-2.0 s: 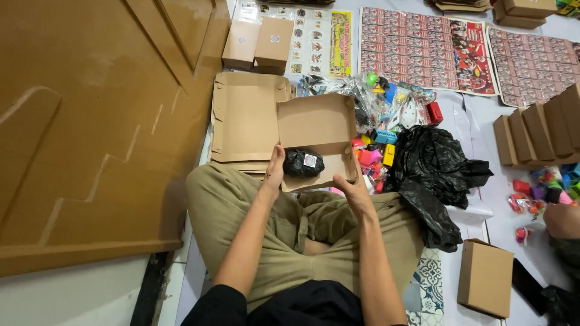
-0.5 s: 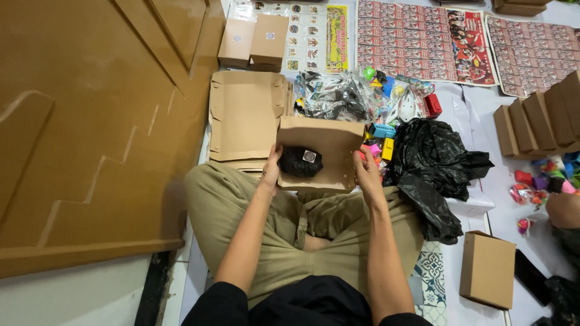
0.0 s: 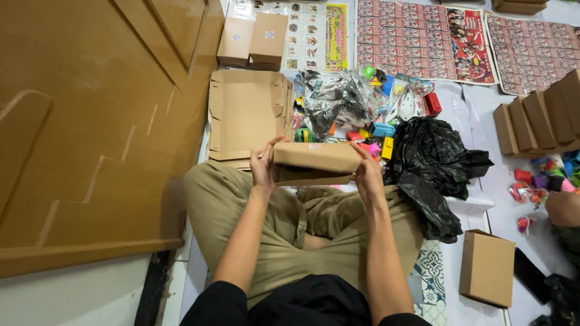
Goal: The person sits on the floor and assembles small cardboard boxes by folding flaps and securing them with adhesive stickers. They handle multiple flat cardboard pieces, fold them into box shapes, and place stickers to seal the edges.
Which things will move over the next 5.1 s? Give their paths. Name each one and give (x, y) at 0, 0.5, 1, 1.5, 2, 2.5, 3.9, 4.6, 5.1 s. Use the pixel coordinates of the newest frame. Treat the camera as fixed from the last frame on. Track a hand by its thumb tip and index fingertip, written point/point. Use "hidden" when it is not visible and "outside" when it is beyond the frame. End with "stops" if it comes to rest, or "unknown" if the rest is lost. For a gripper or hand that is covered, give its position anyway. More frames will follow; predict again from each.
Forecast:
small cardboard box with round sticker: (316, 161) (320, 155) (344, 145) (353, 138) (357, 133) (354, 128) (332, 151) (330, 157) (327, 156)
left hand: (262, 146)/(280, 134) (282, 143)/(283, 132) (303, 150)/(307, 132) (327, 167)/(326, 137) (327, 156)/(334, 138) (330, 160)/(335, 146) (325, 156)/(325, 129) (317, 155)/(321, 127) (317, 151)/(323, 123)
right hand: (359, 160)/(353, 142) (354, 168)/(355, 143) (358, 156)/(347, 140) (336, 159)/(366, 142) (344, 154)/(364, 139) (347, 149)/(368, 141) (329, 162)/(348, 135) (351, 148)/(345, 133) (356, 151)/(342, 154)

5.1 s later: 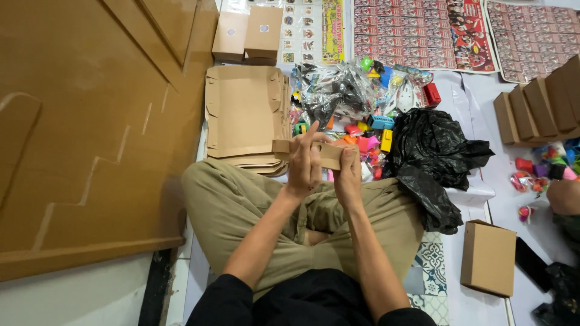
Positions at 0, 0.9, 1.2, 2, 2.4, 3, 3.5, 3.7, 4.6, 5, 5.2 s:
small cardboard box with round sticker: (323, 154) (325, 152) (326, 151) (315, 138) (282, 108) (252, 114) (253, 110) (252, 116) (260, 130) stops
purple bowl of stickers: (305, 173) (305, 173) (305, 173) (305, 173) (305, 173) (301, 165) (300, 169) (300, 169) (315, 159) (303, 170) (301, 170)
left hand: (313, 149)/(318, 121) (295, 144)/(286, 123) (286, 149)/(283, 121) (289, 143)/(268, 118) (261, 115)/(239, 110) (236, 129)/(222, 137) (235, 126)/(217, 132) (237, 134)/(218, 141) (292, 160)/(299, 156) (290, 154)/(296, 148) (292, 152)/(297, 143)
right hand: (352, 148)/(338, 151) (371, 147)/(362, 139) (364, 148)/(361, 135) (354, 146)/(353, 137) (343, 142)/(342, 130) (312, 164)/(314, 150) (310, 152)/(311, 148) (306, 144)/(310, 144) (331, 155)/(331, 154) (312, 168)/(319, 166) (312, 156)/(313, 153)

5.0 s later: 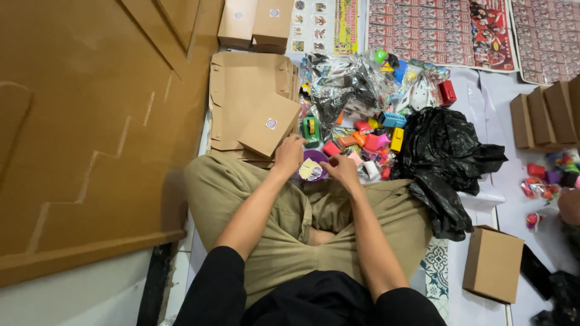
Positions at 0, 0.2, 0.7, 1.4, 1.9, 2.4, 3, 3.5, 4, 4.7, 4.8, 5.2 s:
left hand: (299, 149)/(306, 143) (301, 147)/(307, 138) (308, 150)/(306, 136) (309, 144)/(306, 131) (312, 130)/(315, 124) (313, 132)/(316, 121) (316, 134)/(317, 120) (315, 134)/(316, 121) (315, 133)/(316, 121) (316, 125)/(311, 105) (293, 135)/(276, 113) (288, 144)/(265, 113)
right hand: (322, 164)/(329, 163) (322, 152)/(323, 149) (317, 141)/(316, 133) (314, 135)/(316, 136) (315, 139)/(316, 138) (316, 141)/(316, 143) (315, 143)/(316, 145) (314, 145)/(316, 146) (313, 147)/(316, 147) (339, 145)/(338, 140) (343, 148)/(341, 142) (341, 151)/(339, 144)

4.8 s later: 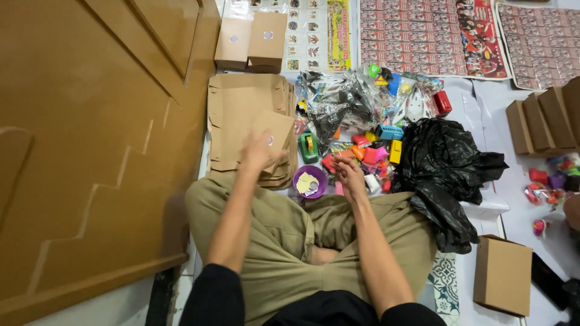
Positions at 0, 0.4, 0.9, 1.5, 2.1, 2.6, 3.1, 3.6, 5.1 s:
small cardboard box with round sticker: (270, 134) (269, 139) (295, 136) (333, 152) (340, 153) (332, 150) (331, 150) (331, 149) (325, 143)
left hand: (289, 150)/(272, 129) (285, 159)/(261, 130) (301, 157)/(285, 126) (319, 172)/(322, 138) (321, 162)/(332, 151) (320, 157)/(326, 150) stops
right hand: (340, 161)/(338, 155) (338, 163)/(336, 157) (341, 158)/(346, 149) (325, 157)/(361, 149) (346, 149)/(375, 151) (361, 150)/(374, 146) (333, 155)/(335, 151) (332, 154)/(344, 144) (332, 152)/(345, 143)

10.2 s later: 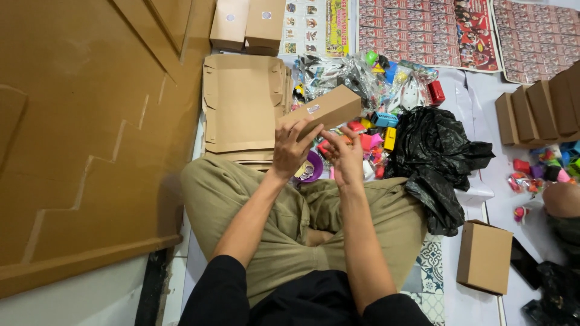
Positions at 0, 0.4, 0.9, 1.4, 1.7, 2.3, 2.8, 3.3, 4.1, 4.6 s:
small cardboard box with round sticker: (320, 111) (324, 112) (329, 123) (332, 129) (331, 125) (328, 119) (319, 114) (304, 106) (270, 77) (258, 67)
left hand: (315, 135)/(324, 125) (315, 134)/(324, 126) (332, 151)/(332, 152) (311, 122)/(301, 107) (313, 128)/(308, 125) (302, 127)/(301, 115) (297, 124)/(294, 111) (291, 124)/(277, 106) (270, 103)/(255, 96) (262, 100)/(251, 93)
right hand: (333, 136)/(345, 129) (343, 134)/(349, 130) (347, 130)/(350, 125) (354, 133)/(338, 130) (357, 134)/(340, 129) (362, 133)/(352, 125) (332, 134)/(343, 121) (316, 131)/(331, 121) (279, 96)/(288, 97) (274, 120)/(277, 106)

